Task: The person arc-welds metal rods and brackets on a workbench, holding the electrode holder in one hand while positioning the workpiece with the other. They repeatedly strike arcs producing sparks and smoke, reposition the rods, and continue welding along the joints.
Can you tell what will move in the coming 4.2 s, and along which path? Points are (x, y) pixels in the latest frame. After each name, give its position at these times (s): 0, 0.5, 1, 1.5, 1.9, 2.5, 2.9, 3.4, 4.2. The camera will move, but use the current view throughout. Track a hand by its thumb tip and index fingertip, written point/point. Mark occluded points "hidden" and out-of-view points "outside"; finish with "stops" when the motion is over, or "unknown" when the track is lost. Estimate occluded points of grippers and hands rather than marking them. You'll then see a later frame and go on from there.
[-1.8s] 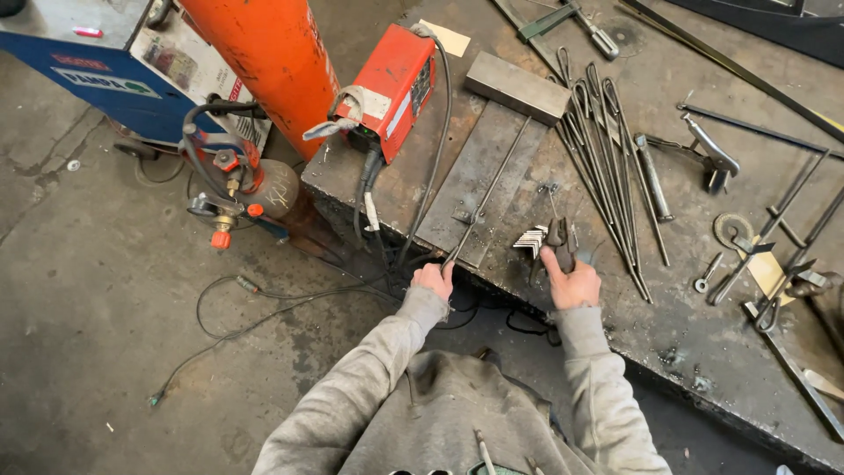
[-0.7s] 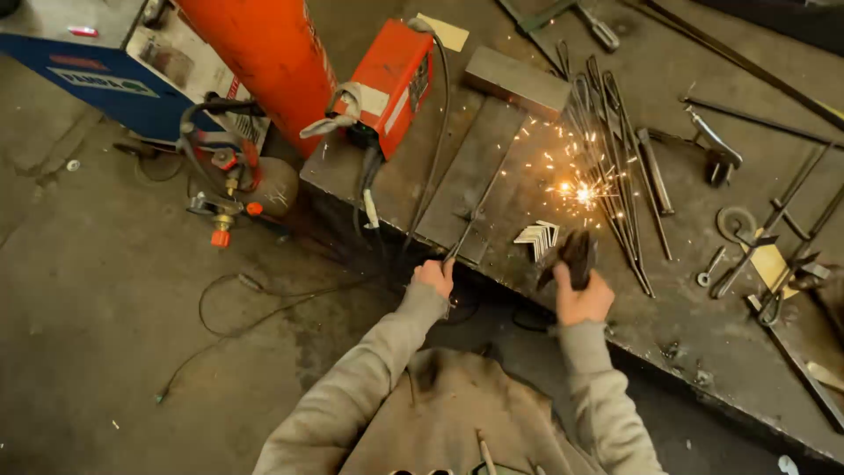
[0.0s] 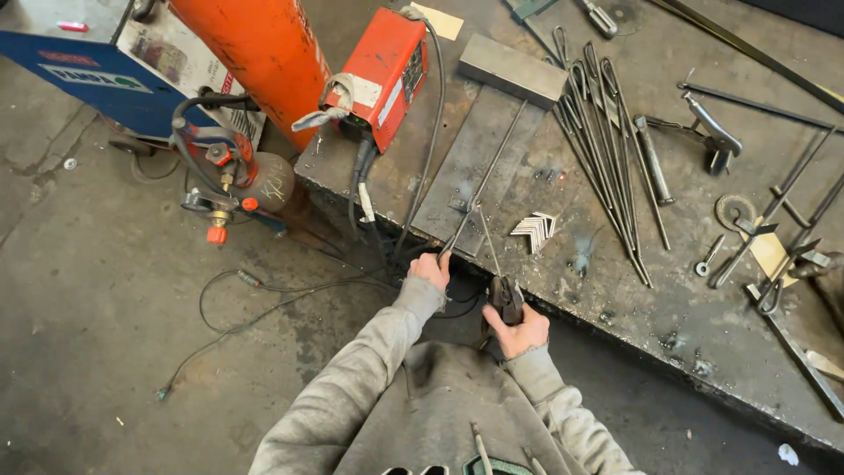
left hand: (449, 252)/(438, 262) (449, 252)/(438, 262) (450, 252)/(440, 262) (450, 261)/(439, 266) (446, 291)/(447, 251) (451, 256)/(440, 270) (458, 278)/(441, 258) (450, 254)/(440, 267) (451, 257)/(441, 269)

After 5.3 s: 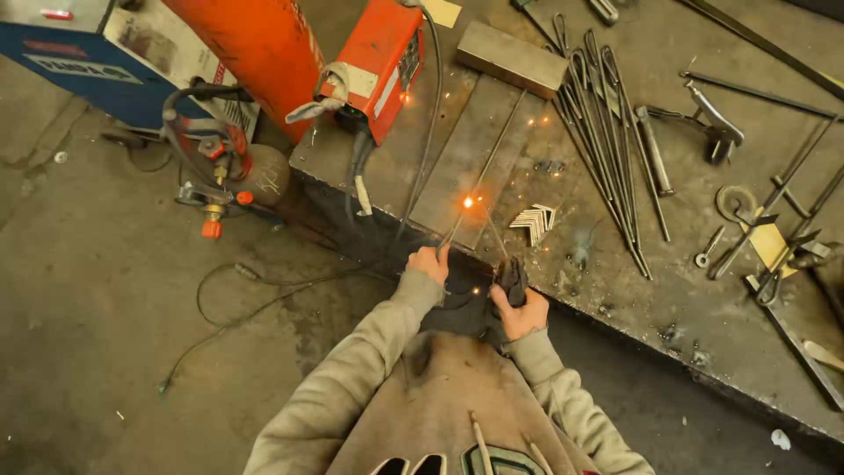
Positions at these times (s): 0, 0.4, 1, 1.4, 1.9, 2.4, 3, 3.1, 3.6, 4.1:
electrode holder: (512, 284) (510, 282) (509, 281) (508, 279) (514, 277) (521, 267) (531, 265) (532, 266) (590, 297) (634, 283)
looped metal rod with small bracket: (477, 183) (480, 183) (480, 184) (480, 187) (481, 190) (482, 189) (479, 185) (478, 185) (478, 192) (527, 214)
left hand: (447, 246)/(437, 257) (448, 246)/(438, 257) (449, 247)/(440, 258) (449, 249)/(439, 259) (450, 252)/(438, 265) (448, 253)/(436, 265) (447, 247)/(437, 259) (448, 248)/(439, 259) (446, 255)/(441, 277) (454, 301)/(447, 324)
right hand: (494, 289)/(503, 288) (493, 290)/(501, 291) (491, 289)/(500, 290) (489, 287)/(499, 291) (497, 285)/(499, 294) (504, 276)/(503, 291) (517, 269)/(514, 286) (516, 270)/(514, 287) (586, 310)/(580, 313) (618, 289)/(650, 278)

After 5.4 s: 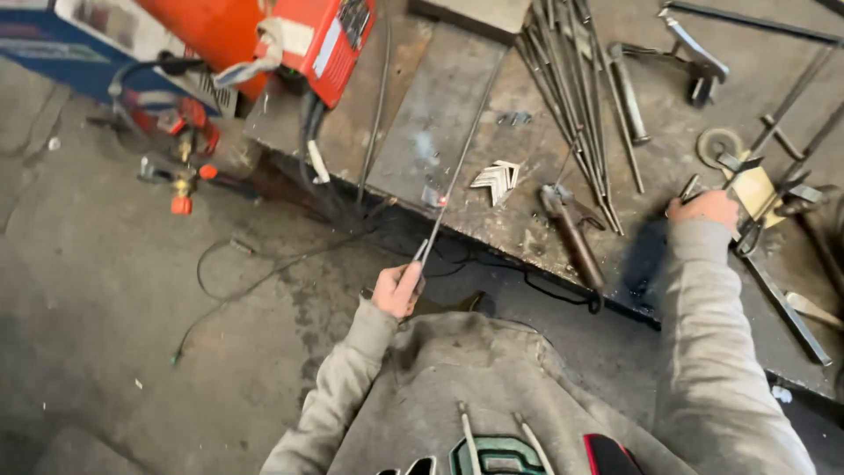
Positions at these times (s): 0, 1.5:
small metal eye bolt: (687, 193) (425, 193)
left hand: (416, 265)/(416, 291) (405, 240)/(403, 270)
right hand: (667, 199)/(702, 205) (451, 191)/(453, 185)

